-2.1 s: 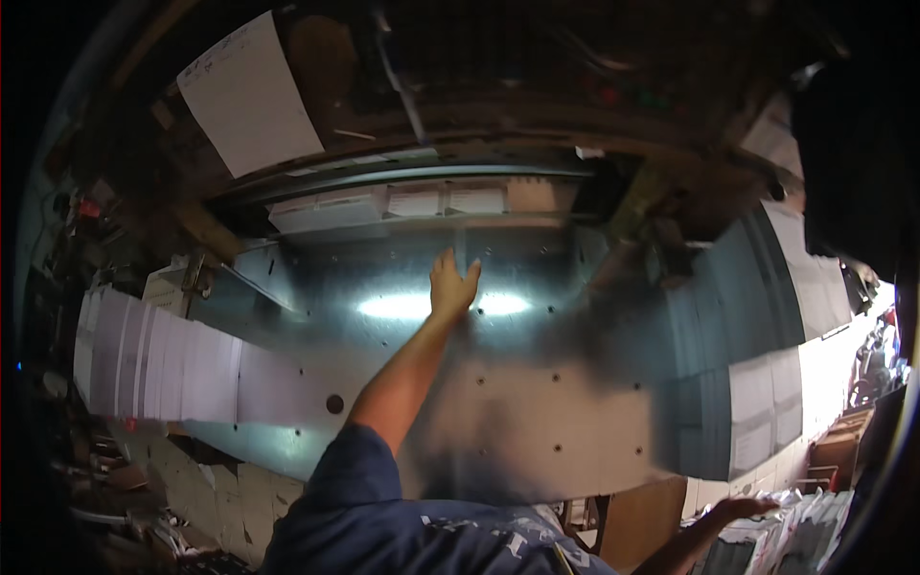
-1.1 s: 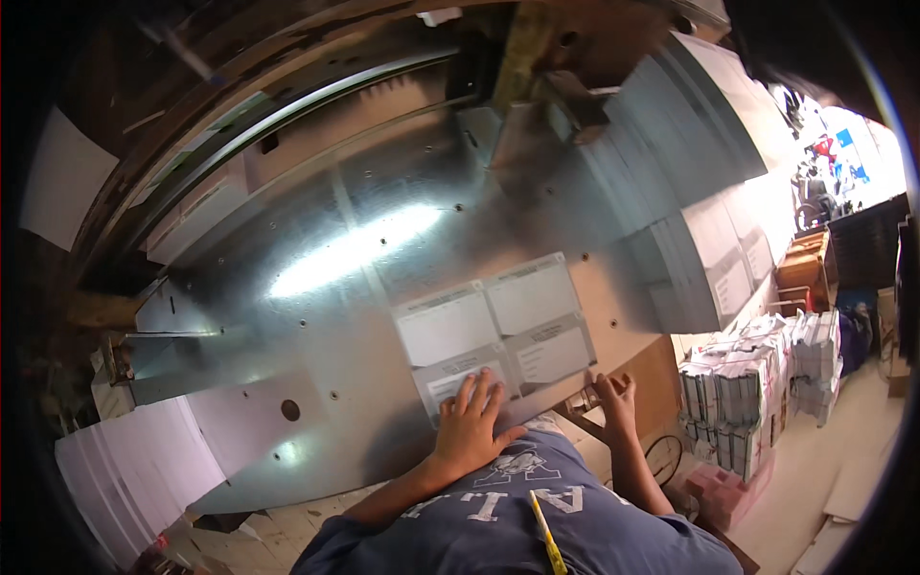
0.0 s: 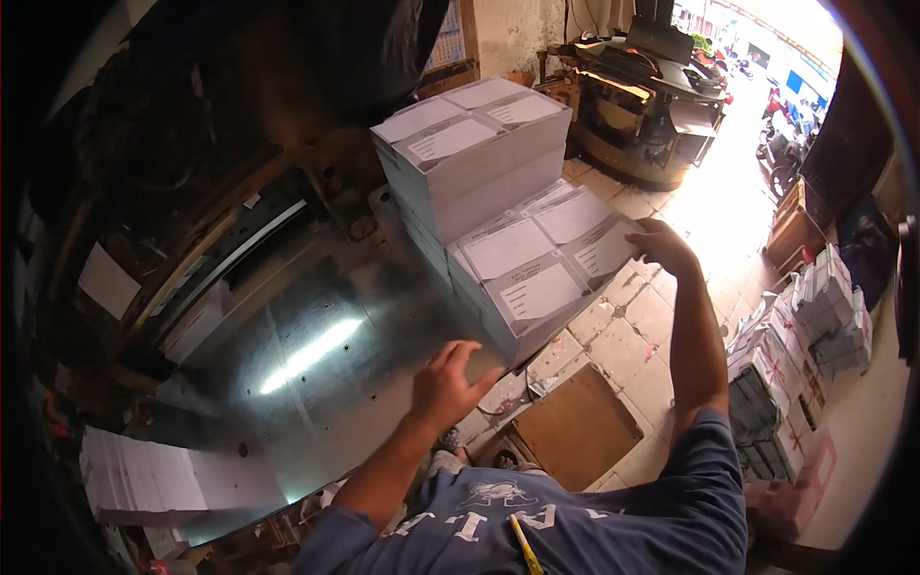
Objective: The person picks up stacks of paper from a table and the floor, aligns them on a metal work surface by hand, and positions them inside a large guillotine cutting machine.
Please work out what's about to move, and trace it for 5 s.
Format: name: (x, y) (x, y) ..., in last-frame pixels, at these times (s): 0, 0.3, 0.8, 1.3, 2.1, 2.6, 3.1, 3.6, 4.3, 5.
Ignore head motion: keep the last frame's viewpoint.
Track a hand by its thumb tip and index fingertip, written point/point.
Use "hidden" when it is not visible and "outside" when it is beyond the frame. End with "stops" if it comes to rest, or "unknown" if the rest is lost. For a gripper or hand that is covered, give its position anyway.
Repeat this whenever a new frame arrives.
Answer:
stack of printed sheets: (546, 256) (542, 253) (541, 252) (541, 253) (522, 255) stops
stack of printed sheets: (197, 321) (197, 321) (197, 321) (197, 321) (197, 321) (197, 321) (195, 336) (195, 335) (224, 399) (257, 448)
left hand: (501, 374)/(477, 349) (534, 353)/(492, 340) (539, 337)/(503, 334) (538, 333)/(507, 328) (332, 431)/(313, 426) (217, 422)/(211, 423) (192, 359)/(188, 358) (192, 361)/(189, 360) (222, 448)/(231, 455) (226, 507)/(235, 505)
right hand: (627, 236)/(630, 231) (634, 265)/(628, 206) (627, 260)/(618, 226) (625, 263)/(617, 231) (581, 269)/(618, 258) (553, 334)/(559, 310) (261, 335)/(267, 317) (211, 298)/(222, 295) (276, 375)/(283, 370) (289, 418)/(306, 405)

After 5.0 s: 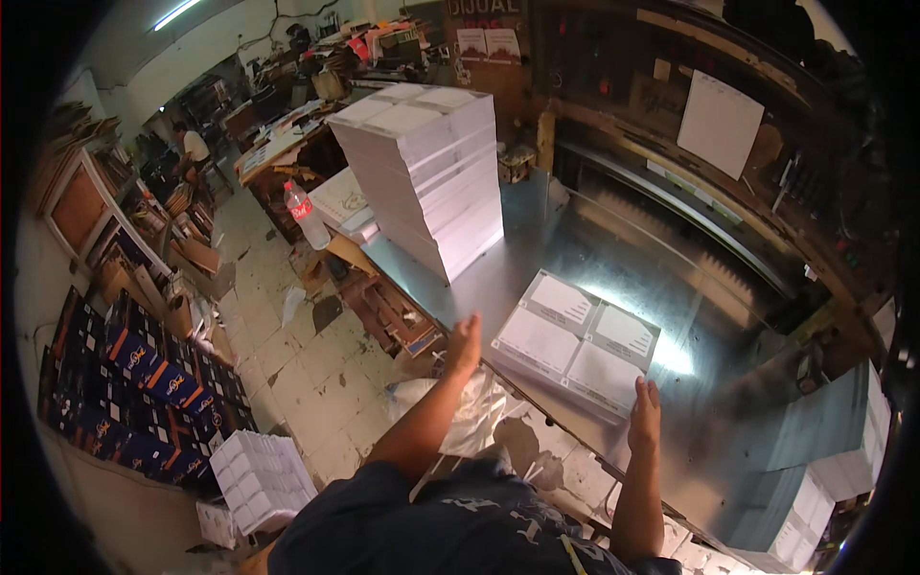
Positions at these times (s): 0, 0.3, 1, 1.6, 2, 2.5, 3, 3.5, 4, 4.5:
stack of printed sheets: (578, 342) (583, 345) (591, 360) (596, 360) (596, 357) (539, 334) (419, 291) (388, 249) stops
tall pile of printed sheets: (428, 180) (428, 180) (428, 167) (439, 160) stops
left hand: (479, 315)/(473, 316) (389, 240)/(399, 249) (402, 230)/(416, 224) (414, 221)/(426, 216) (420, 213)/(417, 224) (433, 371)/(447, 373) (384, 313)/(387, 309) (357, 263)/(373, 263) (353, 267)/(368, 266) (371, 265)/(382, 270)
right hand: (642, 382)/(644, 383) (642, 389)/(643, 377) (649, 392)/(642, 385) (663, 380)/(638, 378) (656, 367)/(636, 368) (589, 352)/(592, 348) (458, 334)/(476, 330) (407, 292)/(436, 292) (457, 301)/(478, 296) (479, 311)/(496, 300)

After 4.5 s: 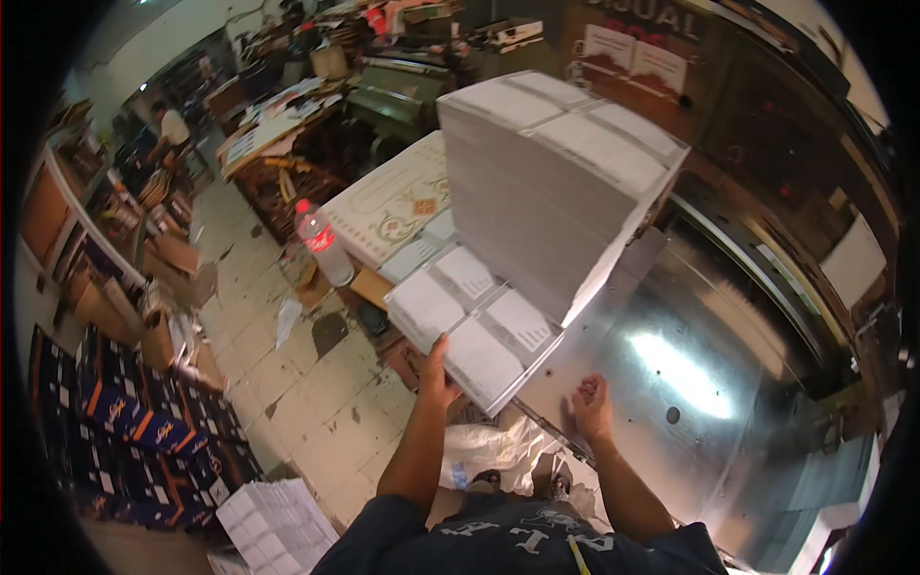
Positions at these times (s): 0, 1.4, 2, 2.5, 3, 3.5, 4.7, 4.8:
stack of printed sheets: (474, 319) (532, 404) (751, 266) (558, 78) (567, 86) (571, 89) (586, 86) (586, 86)
left hand: (441, 337)/(446, 333) (461, 407)/(463, 403) (631, 186)/(576, 132) (457, 44)/(460, 61) (425, 37)/(434, 66) (426, 44)/(436, 62) (386, 104)/(385, 95) (392, 202)/(390, 184)
right hand: (575, 392)/(590, 376) (598, 439)/(596, 425) (800, 386)/(791, 353) (657, 98)/(640, 116) (670, 97)/(649, 115) (705, 121)/(690, 164) (625, 210)/(648, 204) (609, 346)/(636, 328)

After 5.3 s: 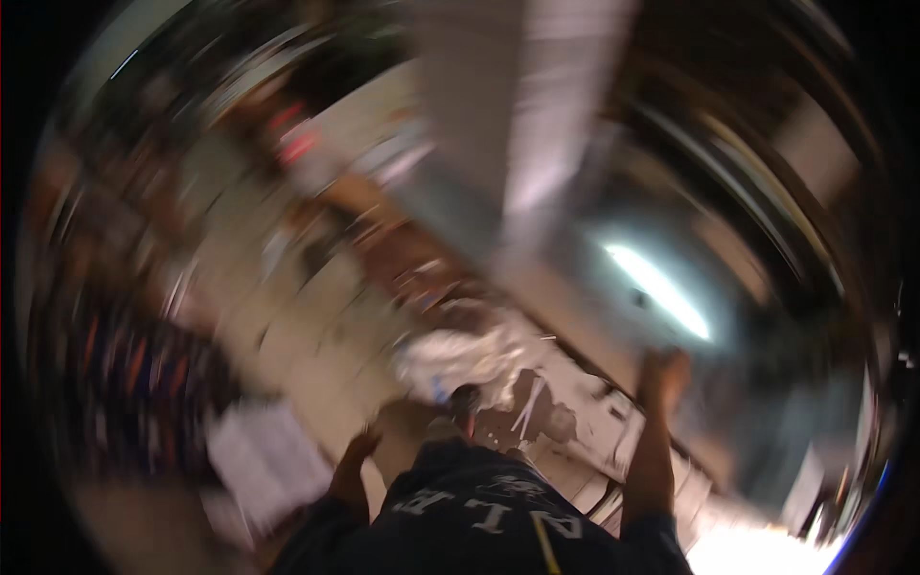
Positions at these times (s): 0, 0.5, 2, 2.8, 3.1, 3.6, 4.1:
left hand: (383, 439)/(376, 446) (401, 548)/(402, 546) (519, 254)/(493, 230) stops
right hand: (656, 354)/(675, 354) (615, 361)/(630, 346) (578, 380)/(582, 368) stops

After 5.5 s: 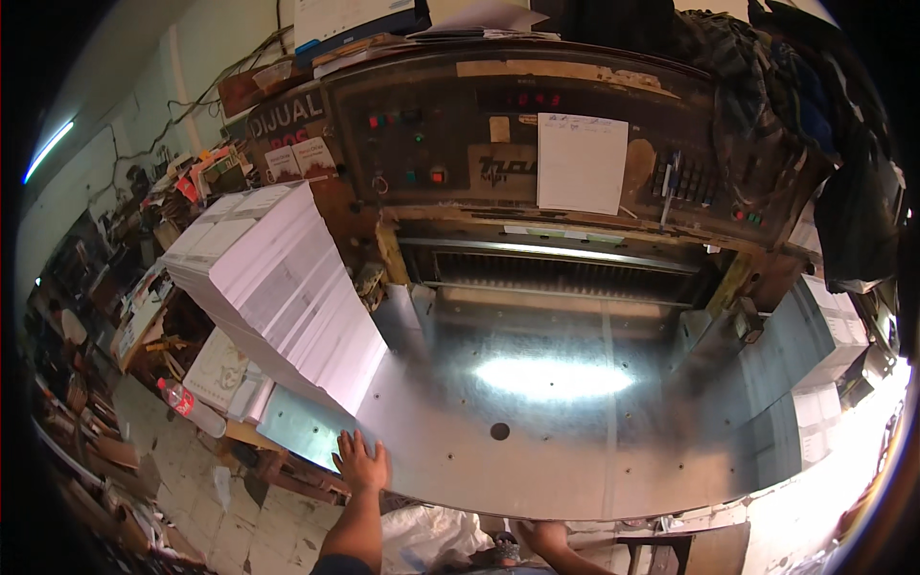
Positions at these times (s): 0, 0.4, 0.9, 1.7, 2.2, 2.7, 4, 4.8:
right hand: (519, 533)/(531, 515) (549, 507)/(562, 499) (558, 511)/(565, 500) (564, 505)/(561, 498) (554, 509)/(563, 500) (557, 511)/(562, 500) (527, 520)/(550, 510) (543, 511)/(561, 483)

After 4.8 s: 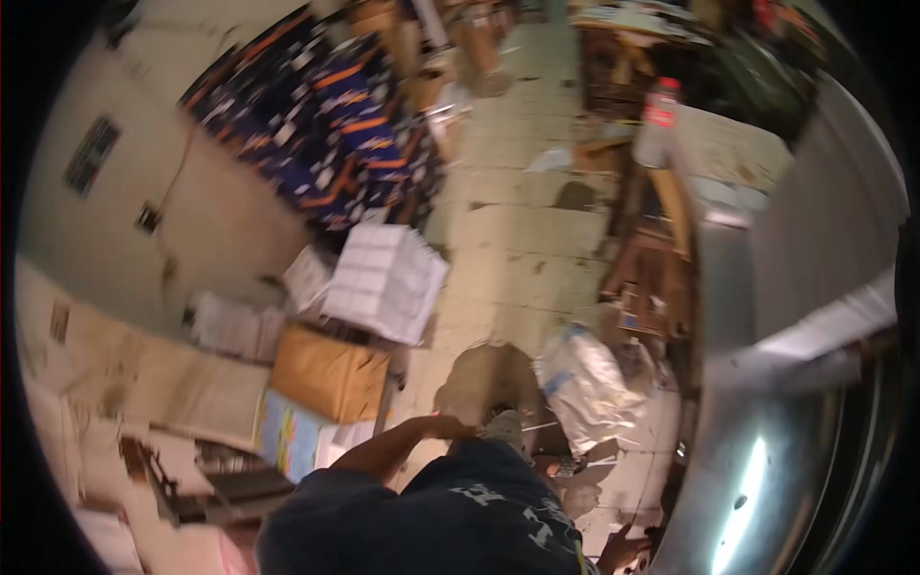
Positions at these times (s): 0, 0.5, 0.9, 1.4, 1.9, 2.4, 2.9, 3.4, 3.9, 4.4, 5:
bundle of white sheets with grid print: (377, 280) (377, 280) (377, 280) (377, 280) (364, 277) (367, 271) (365, 274) (347, 273) (305, 228) (303, 270) outside
left hand: (474, 430)/(466, 438) (379, 395)/(369, 390) (372, 330)/(365, 320) (398, 259)/(389, 248) (405, 249)/(401, 236) (399, 242)/(393, 227) (396, 242)/(385, 242) (337, 258)/(331, 263) (262, 216)/(267, 209) (243, 203)/(253, 184) (573, 478)/(591, 483)
right hand: (630, 527)/(654, 540) (569, 480)/(583, 470) (454, 369)/(471, 358) (447, 344)/(464, 335) (448, 330)/(459, 324) (448, 325)/(455, 324) (451, 326)/(459, 324) (389, 243)/(389, 226) (300, 196)/(290, 176) (297, 310)/(294, 287) outside

